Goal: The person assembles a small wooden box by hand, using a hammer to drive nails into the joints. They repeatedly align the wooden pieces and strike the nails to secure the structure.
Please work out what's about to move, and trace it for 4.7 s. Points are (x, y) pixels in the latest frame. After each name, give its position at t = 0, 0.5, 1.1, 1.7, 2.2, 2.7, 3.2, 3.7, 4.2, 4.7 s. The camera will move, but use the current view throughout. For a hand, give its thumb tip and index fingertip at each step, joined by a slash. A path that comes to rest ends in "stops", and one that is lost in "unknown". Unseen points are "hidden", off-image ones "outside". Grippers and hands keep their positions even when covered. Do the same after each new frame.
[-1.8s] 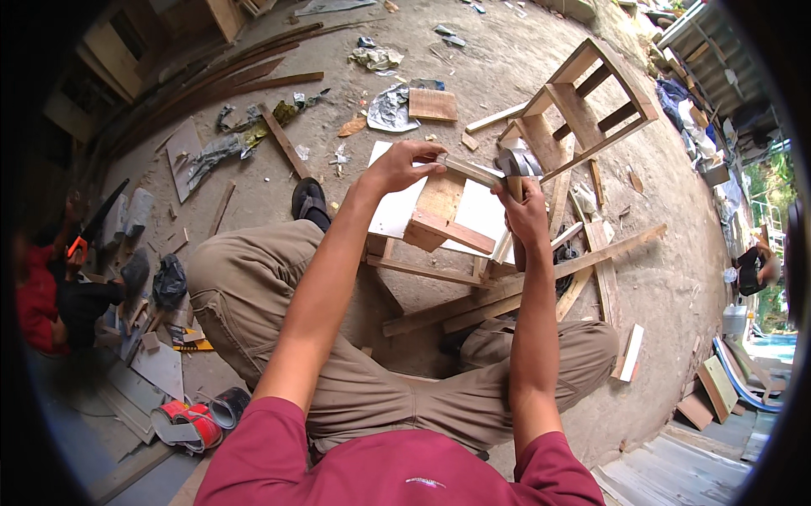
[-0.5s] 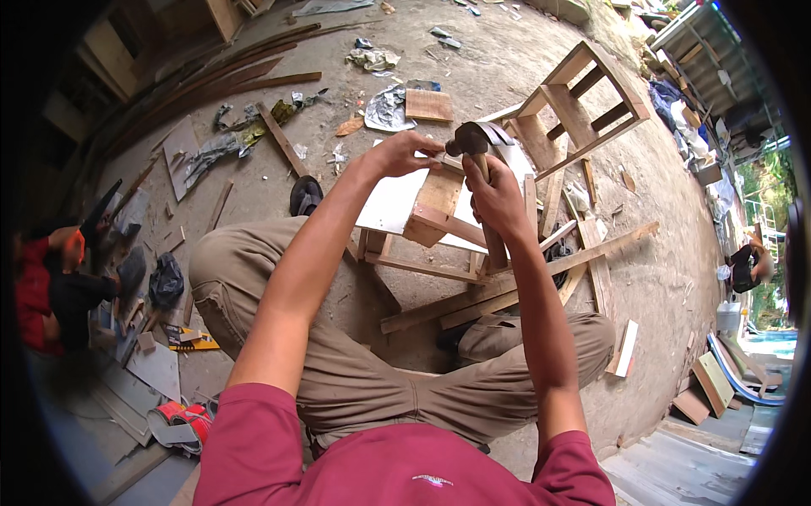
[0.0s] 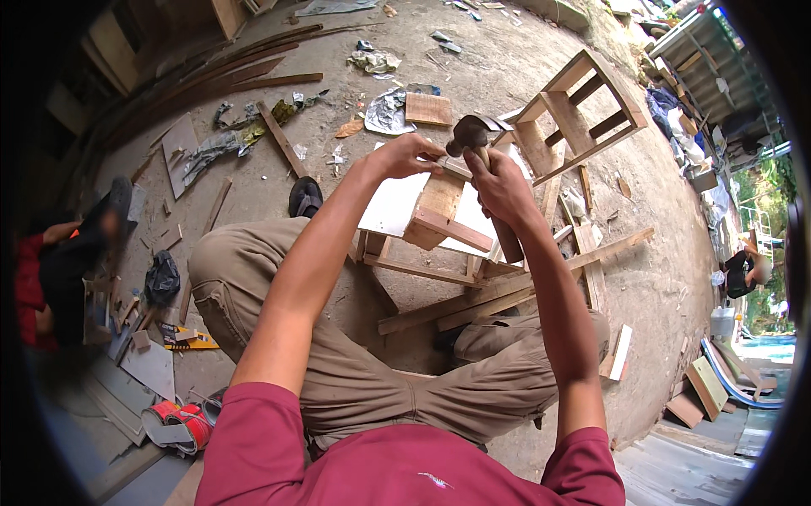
claw hammer with wooden handle: (483, 162) (492, 150) (480, 173) (497, 148) (487, 165) (471, 165) (484, 159) (521, 182) (542, 183) (543, 199)
small wooden box with legs: (438, 207) (436, 206) (440, 207) (442, 204) (443, 208) (441, 207) (437, 207) (435, 202) (454, 153) (449, 182)
left hand: (440, 171)/(445, 155) (437, 170)/(440, 154) (440, 171)/(444, 155) (441, 171)/(443, 156) (440, 173)/(444, 158) (439, 171)/(442, 160) (437, 172)/(440, 156) (423, 160)/(409, 172) (448, 140)/(446, 134) (432, 126)/(428, 152)
right hand: (469, 150)/(476, 174) (475, 136)/(482, 164) (462, 162)/(472, 184) (478, 141)/(485, 165) (469, 154)/(477, 173) (460, 169)/(467, 176) (470, 160)/(479, 172) (503, 168)/(506, 185) (520, 168)/(523, 175) (523, 183)/(523, 194)

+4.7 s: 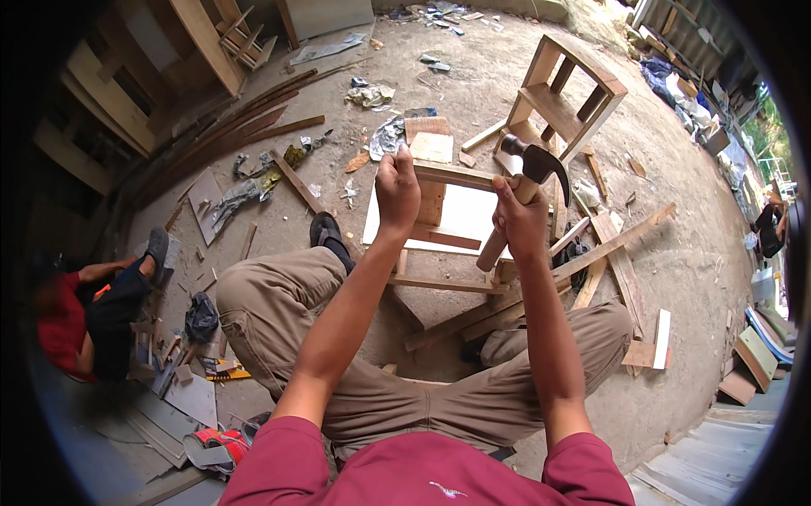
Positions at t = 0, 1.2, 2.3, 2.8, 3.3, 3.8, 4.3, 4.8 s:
claw hammer with wooden handle: (523, 190) (489, 214) (460, 244) stops
small wooden box with legs: (431, 192) (420, 199) (416, 189) (418, 155) (417, 175) stops
left hand: (404, 146)/(410, 170) (455, 168)/(425, 171) (398, 182)/(390, 203) (390, 198)/(384, 186) (388, 222)/(387, 209) stops
right hand: (498, 178)/(504, 189) (484, 215)/(488, 232) (451, 189)/(452, 201) (447, 204)/(444, 192) (444, 221)/(447, 209) stops

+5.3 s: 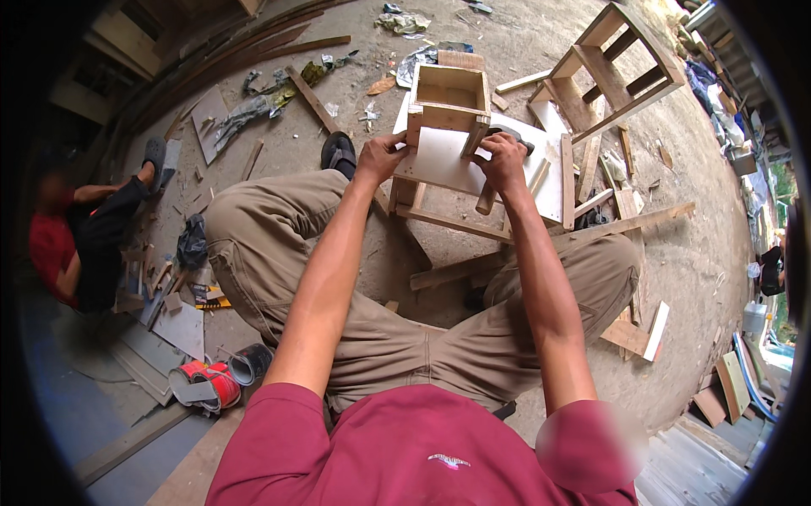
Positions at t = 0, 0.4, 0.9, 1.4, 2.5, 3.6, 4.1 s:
small wooden box with legs: (449, 104) (448, 103) (448, 103) (448, 103) (448, 104) (451, 86) (441, 106)
left hand: (412, 149)/(411, 132) (410, 149)/(411, 132) (410, 149)/(409, 134) (419, 158)/(406, 142) (416, 154)/(407, 142) (419, 105)/(421, 111) (411, 106)/(412, 118)
right hand: (475, 158)/(474, 145) (472, 158)/(474, 145) (473, 159)/(473, 145) (473, 159)/(474, 145) (472, 159)/(473, 145) (494, 112)/(481, 114) (487, 112)/(475, 120)

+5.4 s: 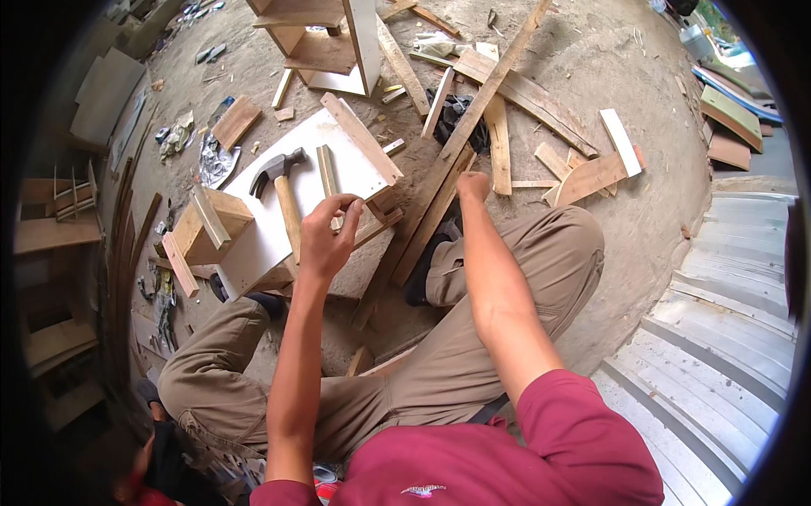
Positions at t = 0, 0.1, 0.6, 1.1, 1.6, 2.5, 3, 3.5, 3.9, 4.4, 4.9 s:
claw hammer with wooden handle: (285, 196) (285, 196) (285, 196) (285, 196) (285, 196) (285, 196) (285, 196) (285, 196) (285, 196) (290, 198) (240, 165)
left hand: (357, 202)/(356, 198) (359, 208)/(359, 204) (370, 204)/(370, 199) (367, 236)/(367, 232) (341, 224)/(343, 218) (198, 229)/(189, 215) (206, 211)/(203, 202) (211, 206)/(209, 198) (215, 200)/(211, 197) stops
right hand: (463, 170)/(463, 176) (457, 182)/(456, 186) (475, 174)/(477, 173) (476, 168)/(481, 166) (458, 81)/(461, 87) (203, 198)/(199, 192) (204, 197)/(199, 191) (205, 199)/(198, 196) (210, 173)/(211, 164) (291, 209)/(321, 204) (247, 163)/(260, 171)

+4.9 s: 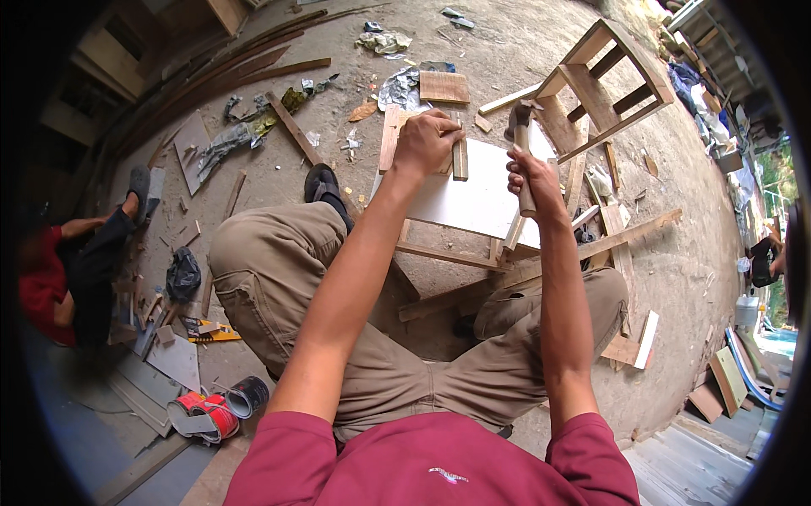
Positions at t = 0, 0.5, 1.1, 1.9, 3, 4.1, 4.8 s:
claw hammer with wooden handle: (522, 149) (505, 121) (495, 130) (500, 132) (499, 133) (520, 141) (501, 117)
left hand: (463, 133)/(458, 126) (463, 135)/(459, 127) (462, 133)/(459, 127) (461, 133)/(459, 127) (461, 136)/(458, 127) (460, 161)/(443, 111) (466, 161)/(448, 111)
right hand: (516, 149)/(508, 160) (505, 129)/(499, 148) (496, 144)/(498, 167) (499, 143)/(502, 169) (494, 143)/(498, 166) (508, 153)/(504, 173) (494, 139)/(504, 163)

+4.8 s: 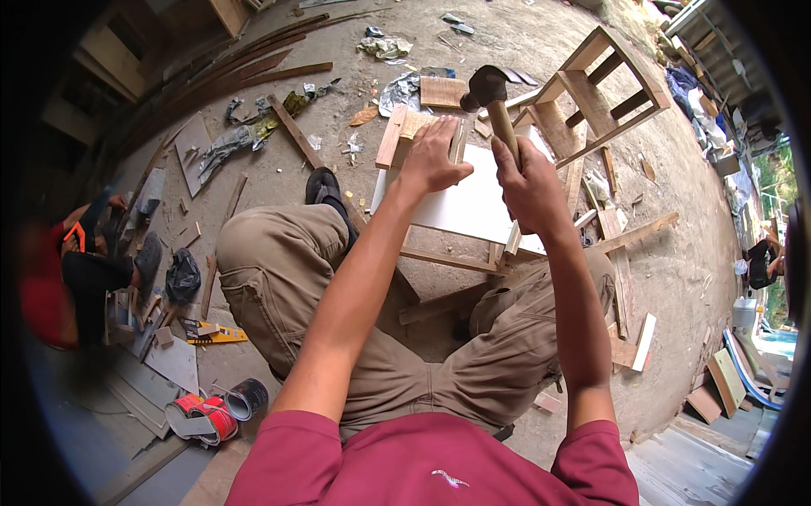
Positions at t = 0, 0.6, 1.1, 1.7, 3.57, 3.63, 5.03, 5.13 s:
claw hammer with wooden handle: (502, 124) (501, 129) (490, 149) (495, 131) (523, 145) (522, 153) (504, 235) (504, 235)
small wooden box with legs: (417, 139) (416, 140) (412, 143) (414, 138) (408, 139) (408, 138) (467, 181) (468, 183)
left hand: (466, 166)/(449, 117) (464, 166)/(449, 118) (464, 166)/(448, 118) (466, 166)/(450, 117) (455, 169)/(432, 112) (450, 165)/(434, 118) (453, 121)/(447, 138) (456, 118)/(446, 141)
right hand: (494, 145)/(503, 168) (496, 150)/(502, 160) (492, 155)/(499, 172) (492, 150)/(500, 164) (511, 151)/(509, 171) (510, 165)/(511, 182) (500, 176)/(511, 158) (502, 176)/(511, 159)

